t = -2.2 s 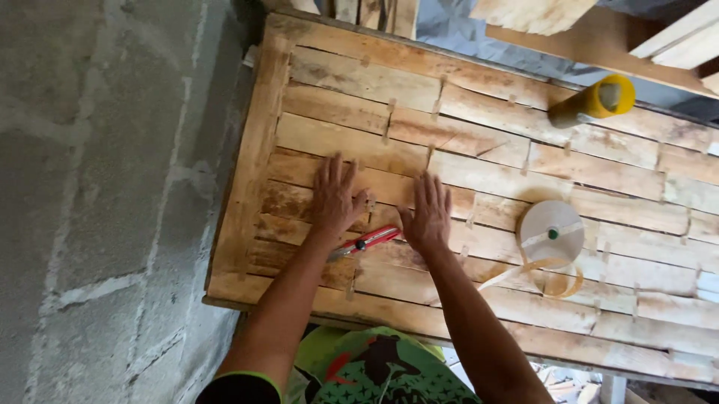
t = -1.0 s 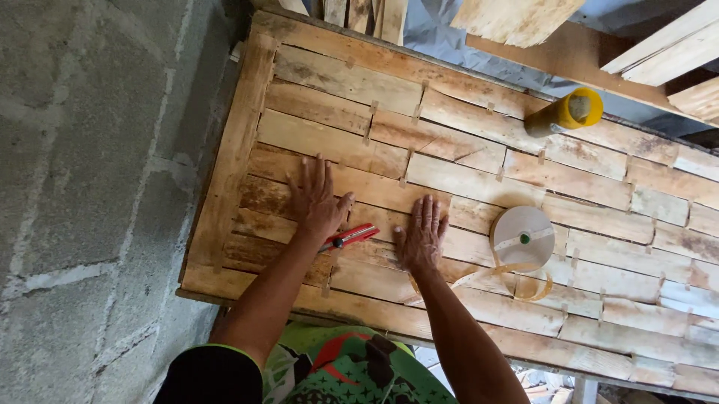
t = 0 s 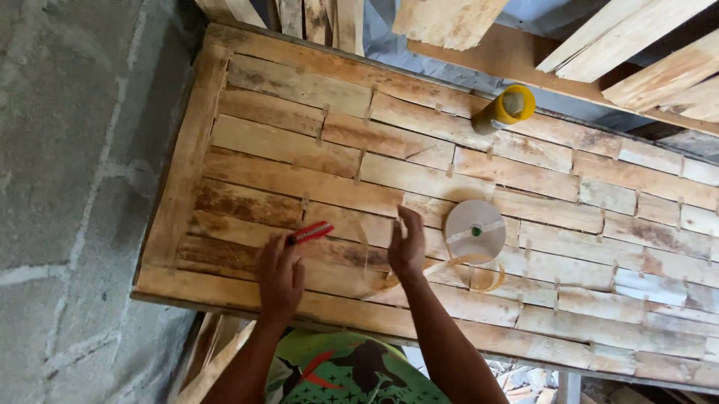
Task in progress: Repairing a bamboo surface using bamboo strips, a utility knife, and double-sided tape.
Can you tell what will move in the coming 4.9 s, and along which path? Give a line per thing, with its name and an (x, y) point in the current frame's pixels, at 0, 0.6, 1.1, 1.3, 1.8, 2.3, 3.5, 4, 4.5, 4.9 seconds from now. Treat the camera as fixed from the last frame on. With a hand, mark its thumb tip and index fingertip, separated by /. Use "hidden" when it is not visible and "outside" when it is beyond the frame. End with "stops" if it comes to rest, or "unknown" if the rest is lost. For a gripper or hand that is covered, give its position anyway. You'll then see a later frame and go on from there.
red utility knife: (307, 235) (307, 235) (287, 242) (289, 236) (287, 241) (437, 306) (466, 353) (471, 340) (457, 328) (506, 332)
left hand: (302, 261)/(292, 244) (291, 255)/(283, 246) (293, 303)/(262, 283) (293, 312)/(265, 285) (285, 306)/(264, 281) (324, 262)/(319, 267) (414, 295)/(419, 288) (437, 309)/(445, 294) (445, 326)/(462, 313) (435, 317)/(432, 278)
right hand: (395, 221)/(400, 206) (473, 274)/(477, 259) (315, 252)/(298, 231) (298, 243)/(292, 228) (297, 251)/(301, 241) (441, 321)/(436, 306) (465, 369)/(471, 351) (476, 360)/(475, 340) (463, 349)/(463, 335) (508, 341)/(506, 335)

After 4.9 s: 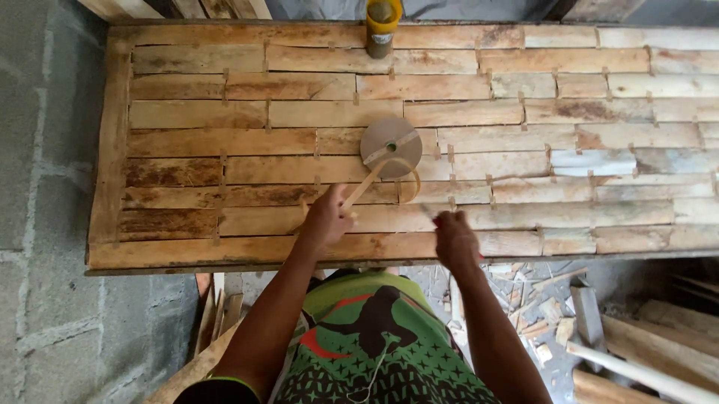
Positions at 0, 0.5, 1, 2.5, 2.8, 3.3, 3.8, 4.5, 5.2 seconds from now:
red utility knife: (440, 224) (486, 198) (483, 206) stops
roll of tan tape: (391, 147) (391, 147) (391, 147) (374, 141) (381, 143) (454, 115) (537, 128) (528, 137) (528, 137)
short strip of tan tape: (348, 204) (337, 207) (353, 212) (331, 206) (328, 200) (398, 176) (451, 165) (416, 186) (431, 141)
left hand: (357, 218)/(345, 184) (355, 220)/(331, 197) (362, 211)/(350, 199) (328, 207)/(328, 207) (324, 203)/(322, 200) (398, 176)/(393, 175) (466, 167)/(450, 151) (420, 187)/(414, 179) (422, 130)/(418, 125)
right hand: (437, 228)/(434, 223) (483, 205)/(486, 197) (414, 222)/(412, 209) (375, 171)/(371, 144) (382, 167)/(379, 148) (446, 144)/(450, 128) (517, 159)/(533, 141) (547, 130)/(564, 127) (429, 133)/(423, 150)

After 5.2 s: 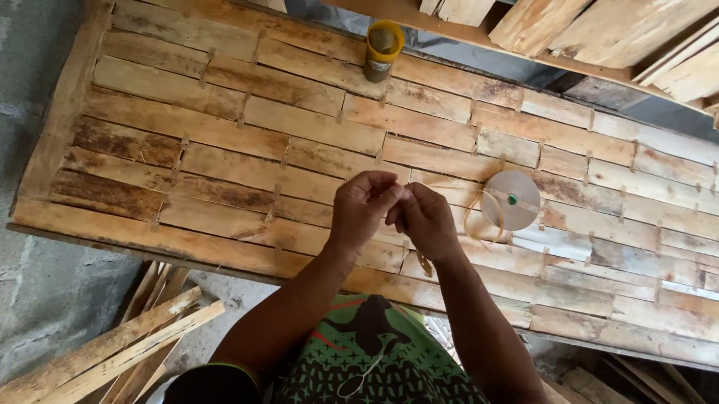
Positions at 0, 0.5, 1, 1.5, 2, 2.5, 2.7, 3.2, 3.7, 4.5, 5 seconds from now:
short strip of tan tape: (404, 200) (385, 187) (386, 197) (347, 204) (352, 204) (355, 209) (344, 195) (337, 177) (346, 52) (358, 39) (369, 44)
left hand: (397, 188)/(395, 181) (375, 152)/(375, 151) (365, 156)/(372, 153) (303, 184)/(303, 178) (345, 203)/(350, 207) (346, 196)/(348, 205) (350, 194)/(352, 199) (334, 170)/(338, 181) (351, 46)/(352, 71) (379, 50)/(347, 59) (378, 44)/(341, 59)
right hand: (404, 191)/(395, 206) (398, 208)/(385, 216) (410, 203)/(380, 212) (379, 220)/(378, 223) (365, 217)/(365, 214) (356, 227)/(365, 203) (360, 208)/(356, 198) (370, 209)/(368, 212) (397, 103)/(394, 107) (385, 57)/(399, 49) (402, 64)/(415, 57)

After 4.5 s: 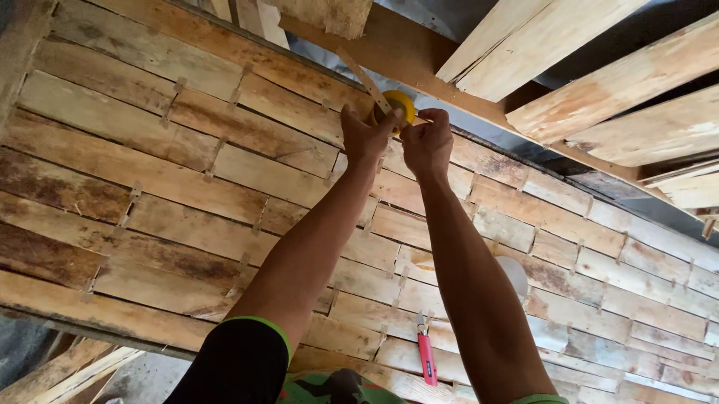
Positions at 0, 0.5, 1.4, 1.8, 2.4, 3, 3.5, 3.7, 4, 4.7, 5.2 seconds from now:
short strip of tan tape: (375, 92) (387, 101) (481, 160) (420, 56) (395, 103) (484, 205) (435, 182) (415, 158) (394, 140) (390, 138) (381, 169)
left hand: (397, 110)/(357, 105) (397, 101)/(350, 102) (377, 98)/(353, 103) (369, 107)/(362, 96) (401, 101)/(364, 101) (387, 102)/(358, 105) (413, 178)/(418, 179) (403, 166)/(403, 166) (391, 145)/(392, 155) (388, 144)/(385, 154) (377, 178)/(377, 187)
right hand: (404, 123)/(422, 116) (424, 137)/(439, 130) (483, 155)/(503, 144) (451, 80)/(464, 68) (410, 117)/(425, 109) (520, 226)/(537, 209) (456, 173)/(454, 153) (453, 133)/(451, 105) (438, 105)/(463, 73) (394, 118)/(420, 101) (396, 120)/(421, 105)

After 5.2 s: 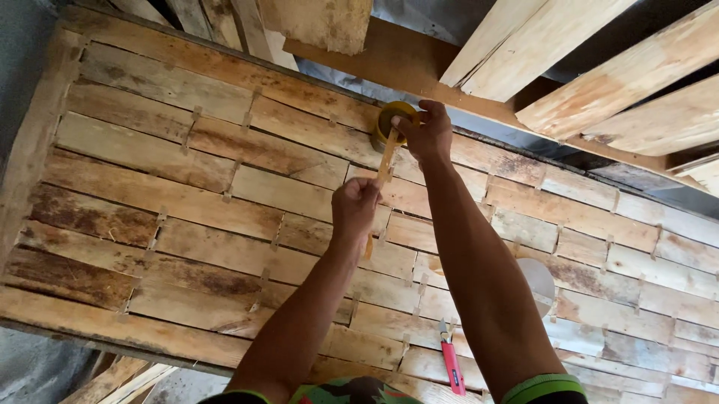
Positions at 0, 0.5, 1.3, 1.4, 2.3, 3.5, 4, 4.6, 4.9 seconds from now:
short strip of tan tape: (383, 171) (309, 244) (347, 309) (343, 315) (320, 307) (280, 290) (260, 320) (292, 206) (296, 200)
left hand: (379, 180)/(379, 188) (303, 258)/(304, 260) (344, 330)/(337, 333) (345, 329)/(337, 334) (316, 334)/(308, 339) (284, 311)/(278, 309) (240, 297)/(254, 283) (294, 204)/(291, 216) (289, 201)/(288, 212)
right hand: (395, 122)/(419, 105) (447, 196)/(439, 201) (377, 275)/(377, 268) (375, 276)/(376, 269) (331, 275)/(330, 269) (292, 267)/(292, 268) (279, 311)/(275, 310) (298, 192)/(298, 193) (302, 190)/(300, 190)

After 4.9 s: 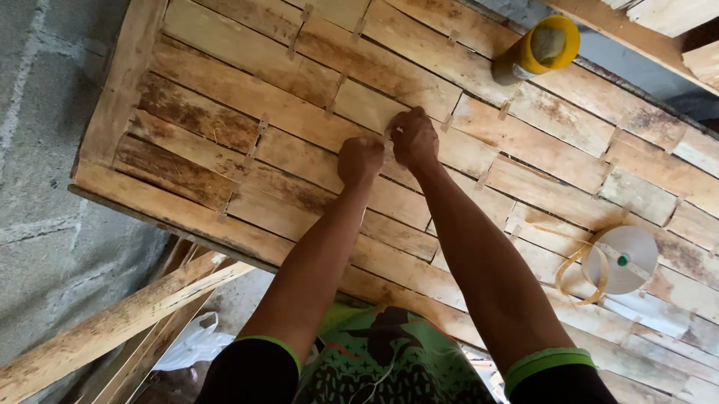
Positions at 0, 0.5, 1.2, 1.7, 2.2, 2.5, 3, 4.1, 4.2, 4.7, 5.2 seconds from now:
red utility knife: (520, 308) (520, 308) (520, 308) (520, 308) (520, 308) (520, 321) (465, 239) (399, 171) (399, 170) (396, 175) (385, 215)
short strip of tan tape: (383, 144) (383, 143) (381, 142) (375, 157) (358, 198) (357, 199) (356, 199) (360, 196) (359, 196) (359, 199) (332, 201)
left hand: (376, 143)/(371, 154) (377, 140)/(372, 150) (376, 143)/(370, 155) (371, 150)/(360, 161) (372, 152)/(371, 160) (371, 149)/(371, 158) (372, 149)/(368, 158) (373, 142)/(374, 153) (375, 143)/(374, 153) (375, 144)/(374, 154) (303, 149)/(313, 158)
right hand: (394, 134)/(392, 133) (389, 133)/(391, 131) (382, 127)/(400, 124) (407, 155)/(412, 143) (511, 314)/(543, 310) (510, 325)/(526, 317) (463, 248)/(471, 234) (398, 176)/(404, 167) (397, 176)/(405, 166) (395, 179)/(401, 169) (391, 220)/(399, 197)

